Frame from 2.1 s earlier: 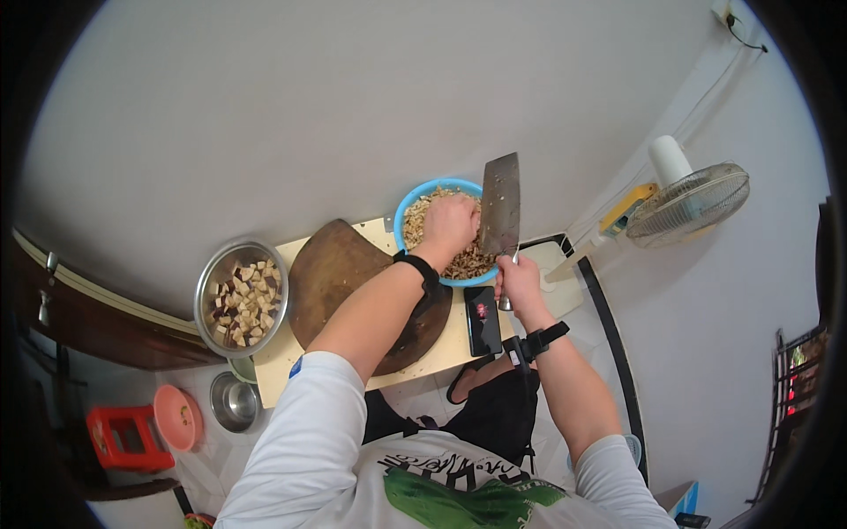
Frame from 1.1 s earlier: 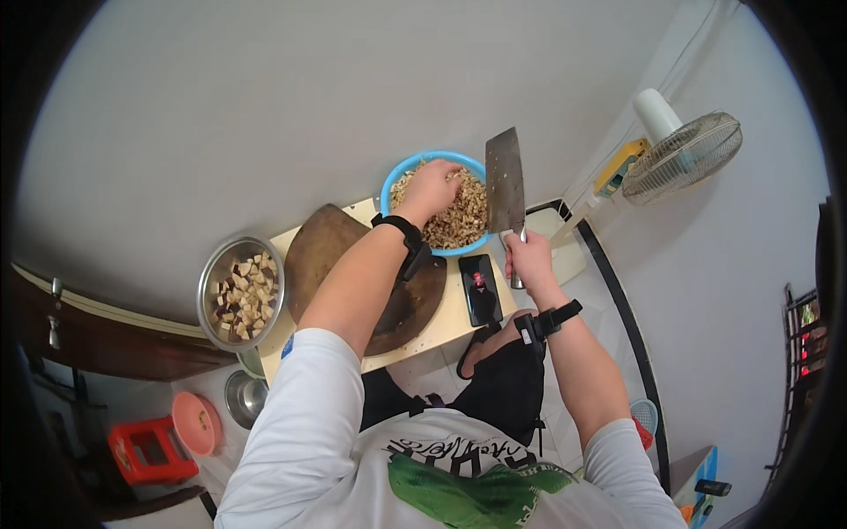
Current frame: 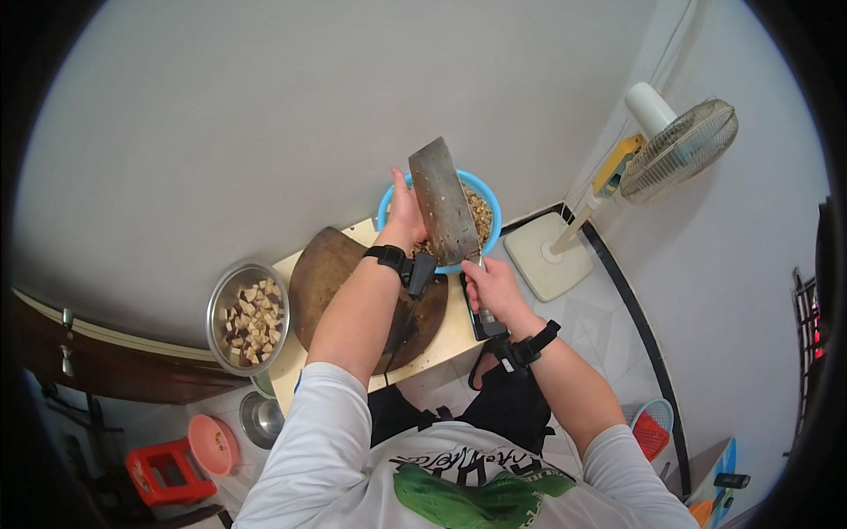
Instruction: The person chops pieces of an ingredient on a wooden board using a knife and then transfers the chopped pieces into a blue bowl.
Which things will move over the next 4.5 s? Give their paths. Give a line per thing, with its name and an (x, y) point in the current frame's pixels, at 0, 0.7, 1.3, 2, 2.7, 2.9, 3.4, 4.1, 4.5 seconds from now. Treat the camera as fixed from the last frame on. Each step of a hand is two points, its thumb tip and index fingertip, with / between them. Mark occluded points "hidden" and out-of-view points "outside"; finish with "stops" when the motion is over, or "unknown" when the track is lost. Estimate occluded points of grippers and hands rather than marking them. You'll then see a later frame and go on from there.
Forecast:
steel cleaver: (445, 206) (477, 201) (453, 230) (419, 310) (409, 294) (409, 296) (407, 293) (408, 290) (401, 298)
left hand: (389, 167)/(445, 175) (420, 181)/(423, 187) (392, 198)/(387, 205) (270, 375)/(271, 373) (262, 351)/(260, 349) (262, 343)/(261, 341) (269, 340)/(269, 346) (268, 339)/(268, 340) (257, 307)/(246, 301)
right hand: (463, 262)/(468, 279) (486, 246)/(491, 255) (480, 292)/(491, 300) (443, 349)/(449, 360) (427, 335)/(435, 341) (428, 336)/(435, 344) (428, 332)/(434, 340) (428, 330)/(434, 337) (420, 339)/(427, 348)

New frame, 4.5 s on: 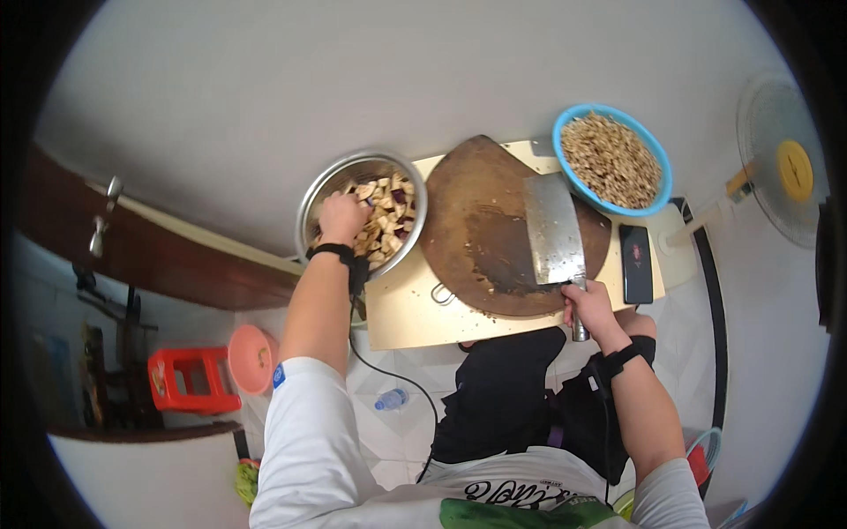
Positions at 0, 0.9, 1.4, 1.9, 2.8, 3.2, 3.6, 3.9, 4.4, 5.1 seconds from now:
steel cleaver: (555, 234) (558, 225) (551, 240) (548, 231) (545, 234) (553, 257) (548, 247) (540, 236) (538, 216) (541, 230)
left hand: (367, 209)/(354, 201) (523, 257)/(519, 249) stops
right hand: (563, 287)/(568, 300) (572, 289)/(584, 296) (569, 287)/(581, 302) (566, 290)/(572, 307) (564, 292)/(570, 307) (573, 314)/(581, 331) (568, 300)/(576, 320) (557, 284)/(562, 303) (557, 270)/(564, 289) (560, 287)/(566, 302)

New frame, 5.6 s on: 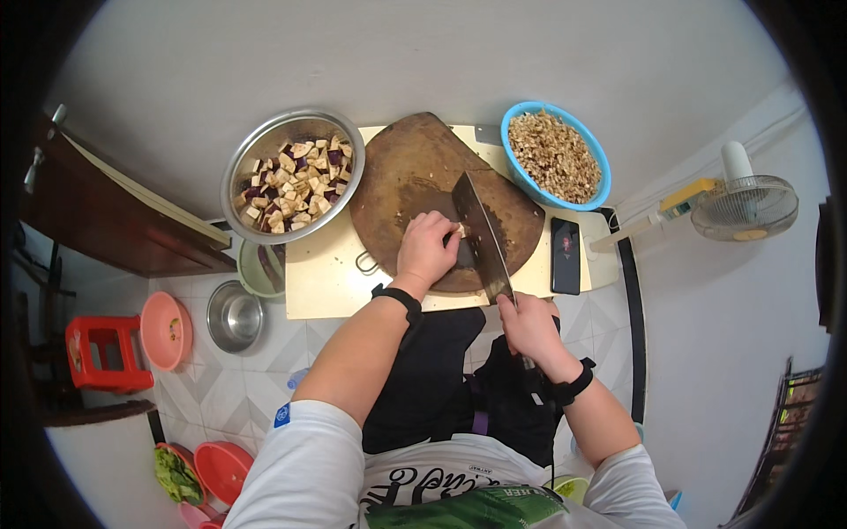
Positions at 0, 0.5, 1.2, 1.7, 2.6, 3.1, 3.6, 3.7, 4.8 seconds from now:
steel cleaver: (483, 239) (464, 189) (470, 200) (486, 248) (469, 195) (469, 199) (470, 198) (476, 213) (468, 192)
right hand: (499, 296)/(504, 313) (478, 242)/(482, 263) (485, 257)/(490, 277) (504, 308)/(509, 326) (484, 251)/(489, 268) (484, 255)/(489, 274) (485, 256)/(490, 275) (490, 267)/(495, 285) (482, 248)/(485, 267)

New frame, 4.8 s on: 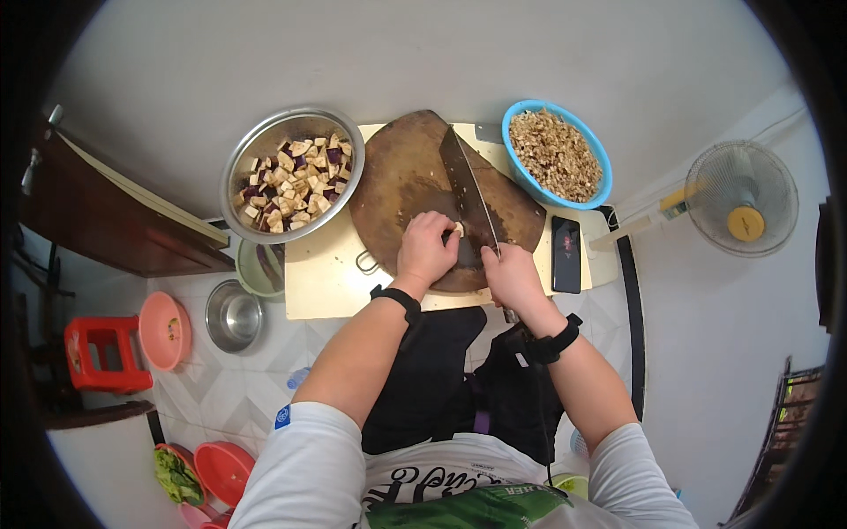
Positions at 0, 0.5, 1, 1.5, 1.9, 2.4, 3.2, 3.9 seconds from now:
steel cleaver: (470, 190) (469, 197) (475, 221) (477, 230) (467, 186) (469, 201) (472, 228) (468, 201)
right hand: (484, 246)/(487, 266) (485, 257)/(490, 274) (492, 279)/(497, 298) (492, 287)/(495, 307) (480, 243)/(483, 259) (483, 262)/(488, 275) (485, 285)/(490, 306) (482, 260)/(487, 273)

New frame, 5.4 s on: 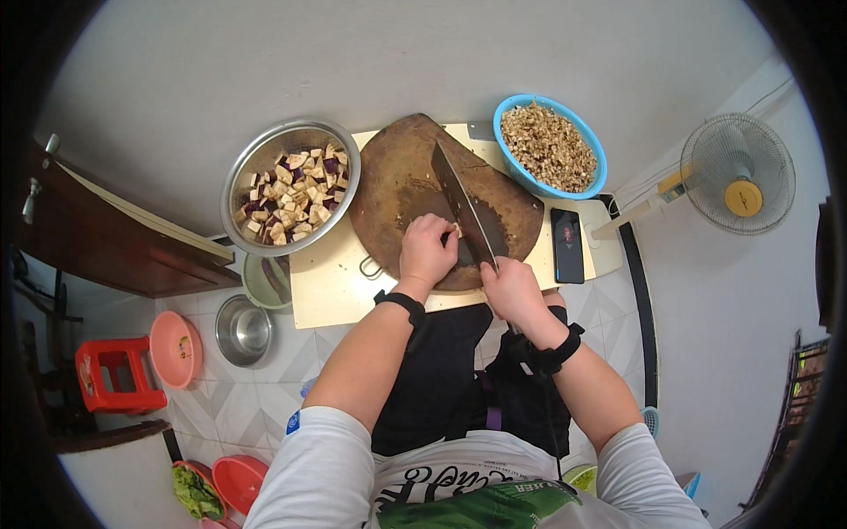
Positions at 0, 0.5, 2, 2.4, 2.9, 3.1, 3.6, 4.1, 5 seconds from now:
steel cleaver: (463, 205) (471, 228) (463, 207) (471, 235) (459, 187) (467, 197) (461, 204) (475, 241) (465, 201)
right hand: (484, 265)/(491, 277) (488, 283)/(494, 298) (480, 265)/(486, 279) (490, 289)/(496, 305) (476, 243)/(480, 260) (482, 256)/(488, 272) (479, 262)/(485, 275) (495, 300)/(501, 315) (481, 258)/(486, 273)

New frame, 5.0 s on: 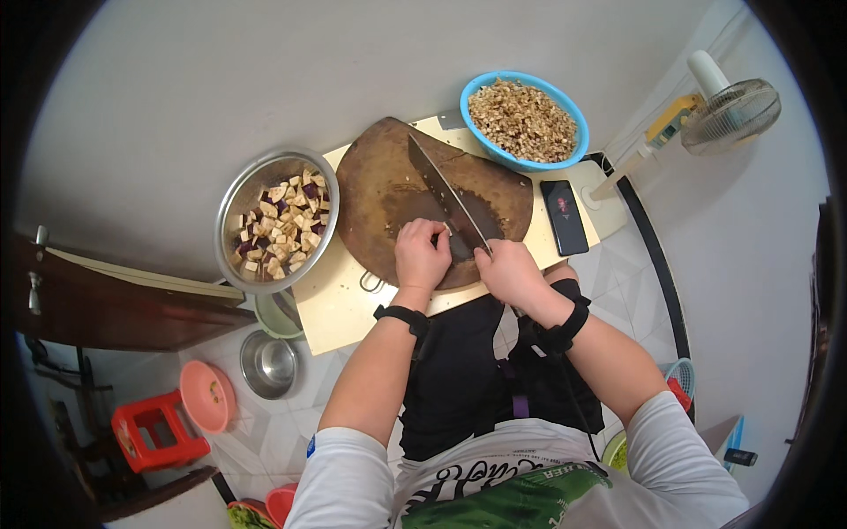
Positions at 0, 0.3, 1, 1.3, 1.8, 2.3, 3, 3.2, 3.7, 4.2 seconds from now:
steel cleaver: (449, 196) (450, 201) (455, 212) (450, 210) (436, 194) (463, 183) (504, 207) (503, 212) stops
left hand: (445, 233)/(440, 234) (446, 232)/(441, 234) (444, 232)/(442, 233) (444, 232)/(442, 232) (444, 232)/(442, 234) (442, 230)/(442, 224) (374, 243)/(371, 243) (268, 269)/(266, 266) (265, 271)/(267, 262) (276, 242)/(267, 233)

